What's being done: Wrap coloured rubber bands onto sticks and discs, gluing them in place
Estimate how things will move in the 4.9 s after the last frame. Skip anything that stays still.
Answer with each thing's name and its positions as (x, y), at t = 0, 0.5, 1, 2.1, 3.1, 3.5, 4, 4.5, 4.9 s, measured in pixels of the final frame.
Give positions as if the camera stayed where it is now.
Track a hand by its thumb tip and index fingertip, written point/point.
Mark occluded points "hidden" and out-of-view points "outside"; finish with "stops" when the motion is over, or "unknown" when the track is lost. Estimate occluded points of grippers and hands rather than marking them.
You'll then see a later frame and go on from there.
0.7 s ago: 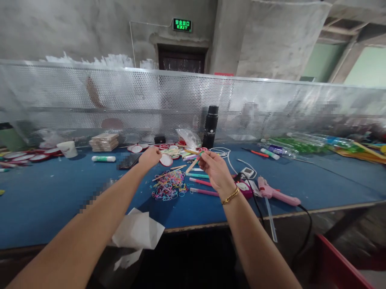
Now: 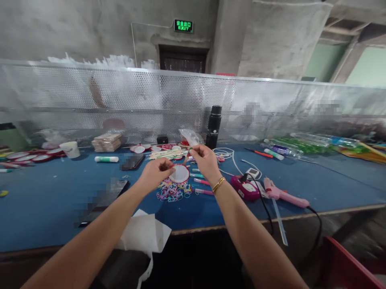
flat wooden stick with green and red bands: (187, 157) (184, 161) (183, 161) (183, 162) (181, 162) stops
right hand: (190, 150)/(190, 151) (186, 156)/(185, 158) (185, 157)/(185, 159) (184, 159)/(184, 160) (183, 158)/(182, 155) (180, 168)/(180, 155) (178, 168)/(181, 158) stops

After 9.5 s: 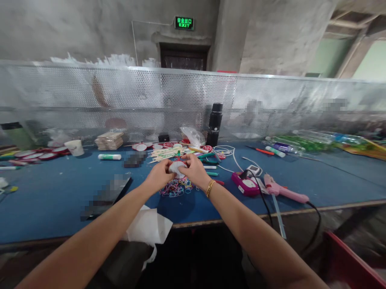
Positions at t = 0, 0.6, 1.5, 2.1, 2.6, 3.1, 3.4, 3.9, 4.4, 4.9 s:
flat wooden stick with green and red bands: (179, 157) (179, 157) (178, 157) (178, 159) (178, 159) (178, 160) (179, 160) (181, 159) (172, 152) (172, 153)
left hand: (175, 175)/(174, 168) (176, 175)/(174, 167) (174, 172)/(175, 163) (175, 174)/(174, 165) (175, 175)/(173, 166) (176, 176)/(173, 167) (175, 176)/(174, 167) (175, 168)/(175, 169) (169, 163)/(169, 163) (169, 163)/(169, 163)
right hand: (180, 169)/(182, 159) (180, 168)/(182, 159) (178, 169)/(182, 160) (178, 166)/(182, 157) (178, 166)/(183, 158) (178, 167)/(183, 158) (178, 167)/(183, 159) (180, 164)/(185, 156) (185, 157)/(183, 159) (183, 160)/(182, 164)

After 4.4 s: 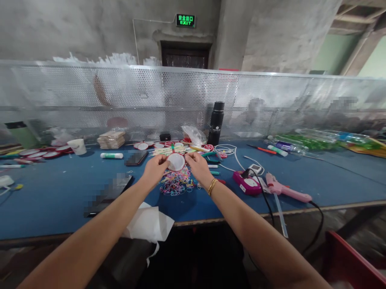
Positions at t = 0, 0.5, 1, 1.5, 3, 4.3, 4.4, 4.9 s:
white disc with red rim: (176, 162) (175, 163) (174, 166) (172, 168) (171, 185) stops
thin wooden stick: hidden hidden hidden hidden hidden (175, 154) (175, 158) (175, 164)
left hand: (170, 162)/(170, 162) (170, 162)/(170, 161) (176, 164)/(172, 158) (173, 165)/(170, 159) (176, 178)/(176, 175) (168, 160)/(169, 162) (168, 162)/(168, 163) (171, 165)/(167, 171)
right hand: (186, 156)/(185, 158) (184, 158)/(183, 163) (180, 165)/(182, 166) (180, 167)/(181, 168) (188, 164)/(187, 164) (186, 150)/(186, 151) (189, 150)/(190, 152) (196, 153)/(195, 154)

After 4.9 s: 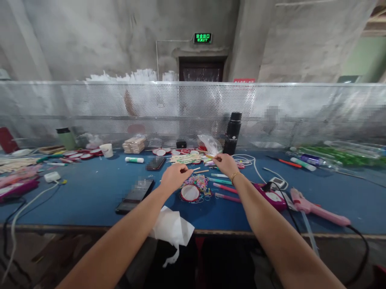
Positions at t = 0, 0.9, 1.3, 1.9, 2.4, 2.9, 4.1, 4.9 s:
thin wooden stick: (195, 169) (195, 168) (197, 166) (196, 171) (197, 169) (191, 163) (186, 160) (178, 154)
teal-handled cutting pliers: (227, 163) (227, 163) (227, 163) (227, 163) (227, 163) (220, 164) (235, 148) (190, 158)
left hand: (192, 170)/(187, 176) (193, 169)/(190, 176) (192, 168)/(189, 174) (194, 174)/(193, 178) (192, 171)/(193, 174) (190, 165)/(188, 172) (186, 160)/(185, 168) (186, 157)/(183, 165)
right hand: (214, 160)/(213, 161) (271, 126)/(280, 115) (270, 137)/(267, 137) (234, 149)/(232, 150) (238, 159)/(236, 160) (225, 169)/(225, 170) (227, 145)/(230, 143) (189, 164)/(191, 163)

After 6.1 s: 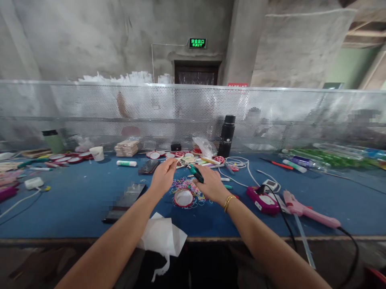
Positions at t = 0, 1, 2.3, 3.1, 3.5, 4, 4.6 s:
thin wooden stick: (177, 161) (178, 163) (180, 168) (180, 169) (180, 168) (181, 169) (177, 169)
left hand: (177, 163)/(179, 167) (179, 165)/(179, 171) (179, 169)/(180, 175) (177, 171)/(179, 177) (177, 170)/(179, 176) (176, 173)/(177, 179) (180, 170)/(181, 165)
right hand: (195, 179)/(193, 166) (193, 181)/(192, 170) (197, 181)/(197, 181) (196, 183)/(196, 181) (194, 183)/(196, 181) (195, 182)/(198, 179) (196, 183)/(200, 177)

